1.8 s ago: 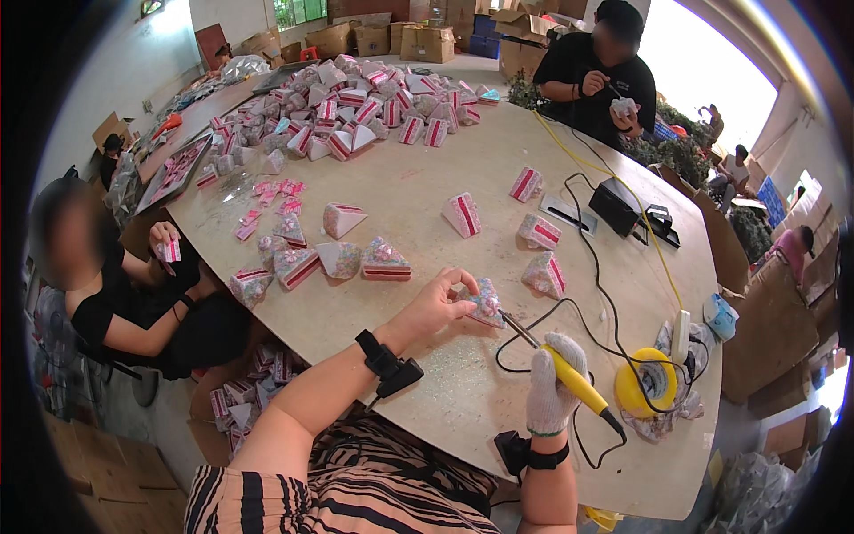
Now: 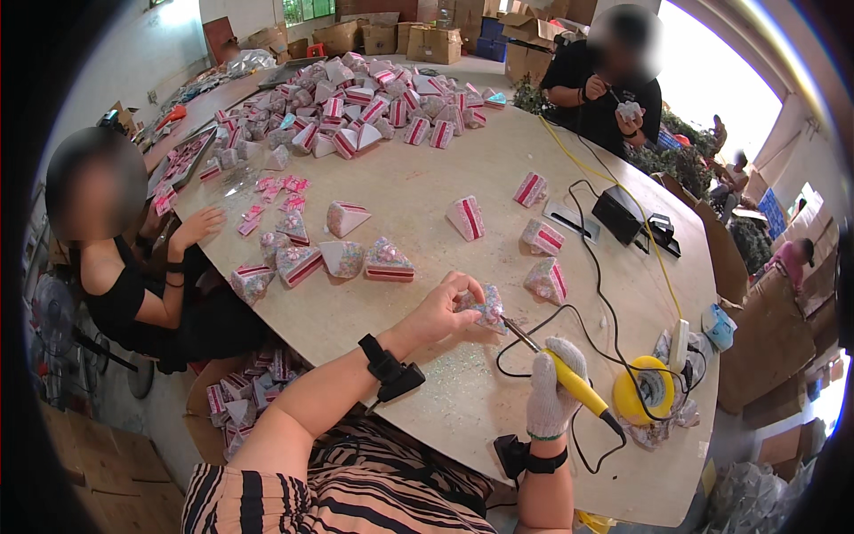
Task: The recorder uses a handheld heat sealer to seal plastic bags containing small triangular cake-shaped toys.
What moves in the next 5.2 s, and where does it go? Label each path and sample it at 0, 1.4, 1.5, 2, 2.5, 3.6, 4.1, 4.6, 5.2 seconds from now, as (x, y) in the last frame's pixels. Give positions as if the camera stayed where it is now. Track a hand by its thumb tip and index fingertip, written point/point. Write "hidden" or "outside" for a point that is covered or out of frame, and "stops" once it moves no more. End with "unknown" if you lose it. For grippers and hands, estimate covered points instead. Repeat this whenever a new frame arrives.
yellow handheld heat sealer: (568, 378) (586, 387) (586, 387) (593, 390) (581, 384) hidden (571, 381) (573, 381) (607, 394)
bagged pink cake-slice toy: (487, 307) hidden hidden hidden (405, 270) stops
bagged pink cake-slice toy: (464, 218) (464, 221) (462, 234) (492, 279) (492, 303) (489, 304) (490, 304) (492, 304) (423, 208)
left hand: (476, 318)/(477, 304) (458, 214)/(464, 202) (460, 218)/(464, 201) (495, 270)/(500, 260) (490, 311)/(499, 283) (488, 311)/(494, 283) (488, 313)/(495, 284) (490, 314)/(499, 285) (459, 264)/(468, 237)
right hand: (541, 358)/(552, 346) (564, 363)/(578, 352) (562, 363)/(576, 352) (573, 366)/(587, 356) (556, 360)/(569, 350) unknown

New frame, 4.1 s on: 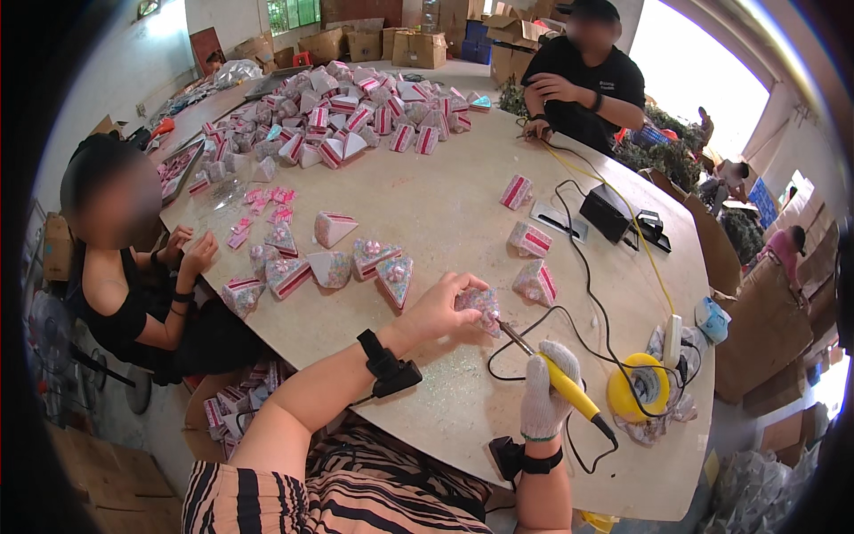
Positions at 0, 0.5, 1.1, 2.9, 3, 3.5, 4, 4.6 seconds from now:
yellow handheld heat sealer: (562, 382) (564, 382) (599, 394) (574, 376) stops
bagged pink cake-slice toy: (479, 308) (481, 308) (409, 214) stops
bagged pink cake-slice toy: (534, 283) (534, 283) (534, 283) (492, 316) stops
left hand: (477, 317)/(483, 288) (479, 318)/(487, 289) (446, 270)/(454, 242) (490, 316)/(498, 298) stops
right hand: (535, 361)/(546, 349) (535, 360)/(546, 347) (583, 368)/(592, 357) (546, 354)/(557, 346) stops

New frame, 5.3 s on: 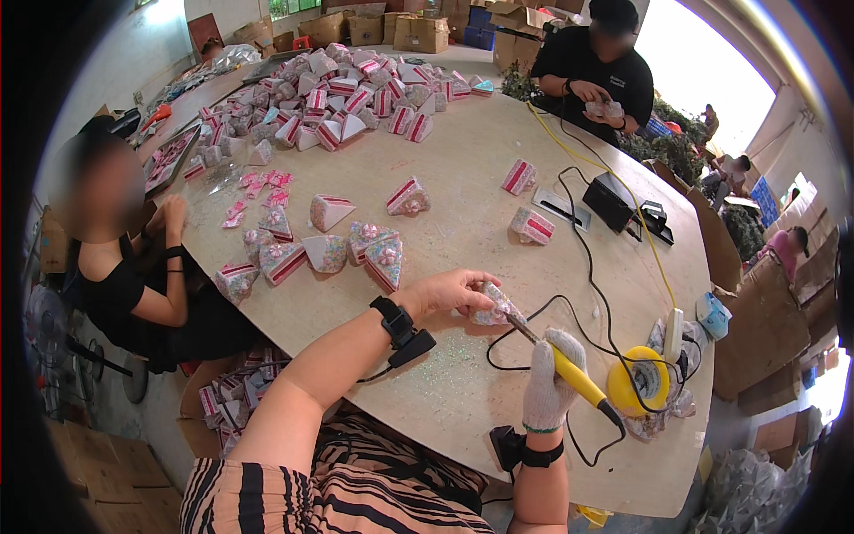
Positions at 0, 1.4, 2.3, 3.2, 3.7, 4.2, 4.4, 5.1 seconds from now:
yellow handheld heat sealer: (568, 370) (606, 405) (575, 387) (570, 384) (567, 380) (587, 386) (599, 387) (591, 405)
bagged pink cake-slice toy: (491, 304) (440, 230) stops
bagged pink cake-slice toy: (531, 227) (520, 306) (491, 308) (486, 309) (485, 310) (481, 314) (464, 314) (450, 295)
left hand: (491, 306)/(499, 288) (510, 301)/(513, 297) (479, 293)/(490, 289) (478, 298)/(485, 288) (481, 301)/(485, 289) (476, 300)/(482, 296) (465, 301)/(463, 292) (526, 181)/(530, 167)
right hand: (540, 350)/(550, 338) (610, 384)/(622, 373) (548, 361)/(561, 350) (539, 358)/(551, 348) (536, 355)/(548, 346) (559, 359)/(569, 349) (583, 361)/(591, 351) (594, 387)/(612, 383)

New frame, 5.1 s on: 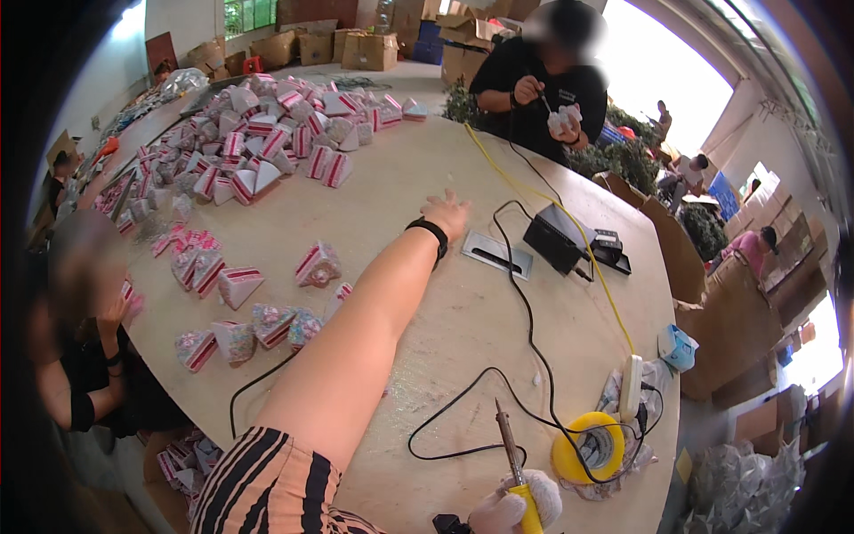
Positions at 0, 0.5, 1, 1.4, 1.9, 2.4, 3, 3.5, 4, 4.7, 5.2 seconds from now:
yellow handheld heat sealer: (524, 501) (537, 506) (546, 504) (538, 493) (510, 475) (509, 473) (511, 471) (506, 473) (542, 494) (519, 486) (635, 489)
bagged pink cake-slice toy: (358, 396) (342, 382) stops
bagged pink cake-slice toy: (448, 214) (437, 274) (425, 388) (415, 404) (411, 406) (413, 404) (415, 401) (418, 404) (418, 406) (379, 401) (368, 404)
left hand: (459, 224)/(464, 207) (446, 275)/(447, 250) (425, 390)/(424, 346) (419, 416)/(422, 370) (422, 420)/(420, 374) (421, 415)/(421, 375) (426, 418)/(423, 373) (423, 416)/(427, 374) (424, 422)/(426, 383) (378, 416)/(382, 363) (369, 417)/(371, 372)
right hand: (527, 484)/(550, 475) (520, 484)/(543, 470) (540, 482)/(550, 464) (517, 467)/(526, 454) (474, 452)/(486, 444) (474, 449)/(486, 441) (475, 448)/(486, 440) (471, 450)/(482, 442) (515, 462)/(529, 453) (493, 454)/(508, 445) (621, 450)/(633, 429)

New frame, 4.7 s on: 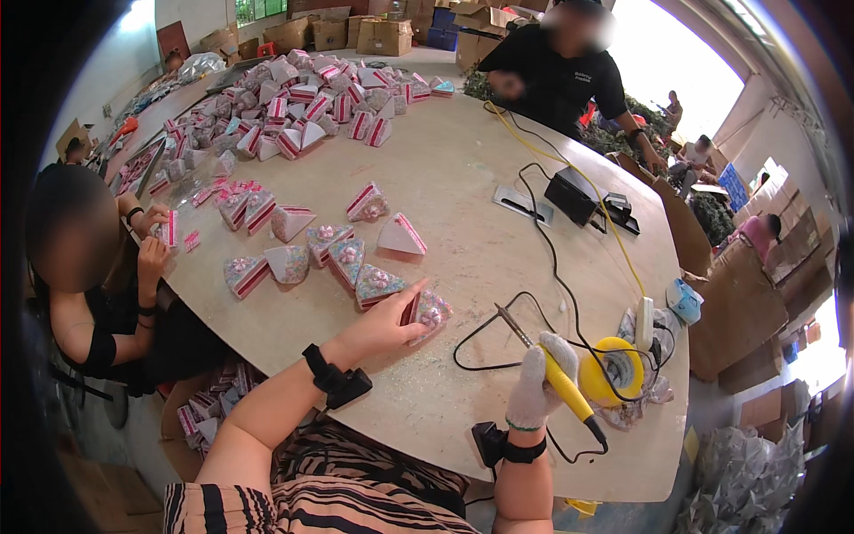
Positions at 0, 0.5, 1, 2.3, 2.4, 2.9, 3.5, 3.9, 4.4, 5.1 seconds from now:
yellow handheld heat sealer: (559, 382) (666, 343) (651, 322) (590, 355) (587, 354) (584, 353) stops
bagged pink cake-slice toy: (400, 236) (400, 236) (400, 236) (400, 236) (400, 236) (399, 239) (407, 248) (398, 260) (398, 251) hidden
bagged pink cake-slice toy: (427, 312) (420, 310) (419, 309) (402, 315) stops
left hand: (423, 331)/(426, 284) (417, 327)/(418, 290) (422, 328)/(422, 286) (359, 169)/(352, 151) (363, 180)/(357, 159) (414, 243)/(411, 209) (422, 265)/(414, 230) (427, 261)/(406, 239) (394, 263)/(391, 238) (428, 327)/(443, 274)
right hand: (534, 351)/(547, 339) (647, 303)/(653, 289) (656, 307)/(662, 281) (575, 327)/(588, 317) (573, 328)/(586, 317) (568, 326)/(581, 316) stops

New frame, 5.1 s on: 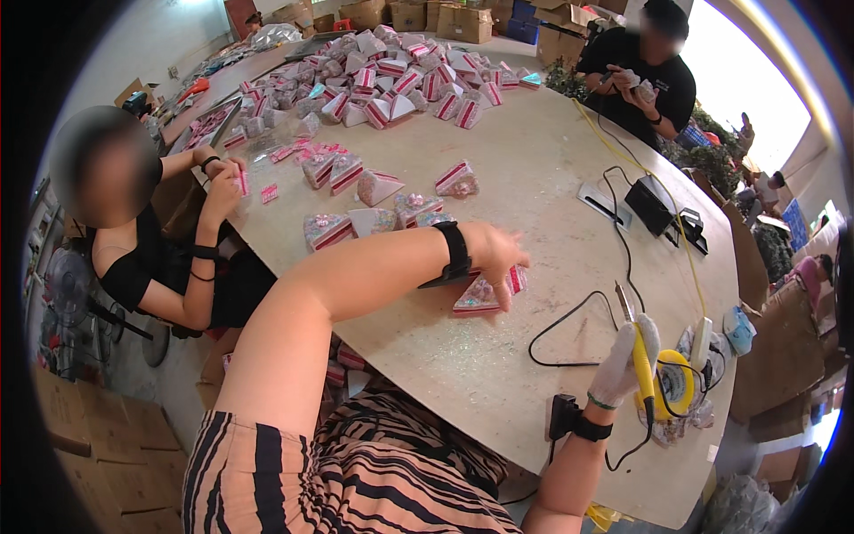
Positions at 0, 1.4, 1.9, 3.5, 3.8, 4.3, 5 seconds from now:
yellow handheld heat sealer: (642, 363) (644, 367) (635, 368) (636, 365) (634, 371) (629, 373) (624, 376)
bagged pink cake-slice toy: (416, 208) (400, 259) hidden hidden hidden hidden hidden
left hand: (503, 311)/(523, 262) (400, 284)/(409, 244) (423, 223)/(432, 190) (294, 299)/(289, 273) (324, 282)/(321, 259) (404, 128)/(398, 100) (370, 294)/(368, 269)
right hand: (631, 329)/(644, 320) (634, 338)/(647, 329) (627, 338)/(642, 329) (626, 337)/(642, 329) (624, 339)/(639, 329) (618, 341)/(632, 334) (612, 342)/(627, 336)

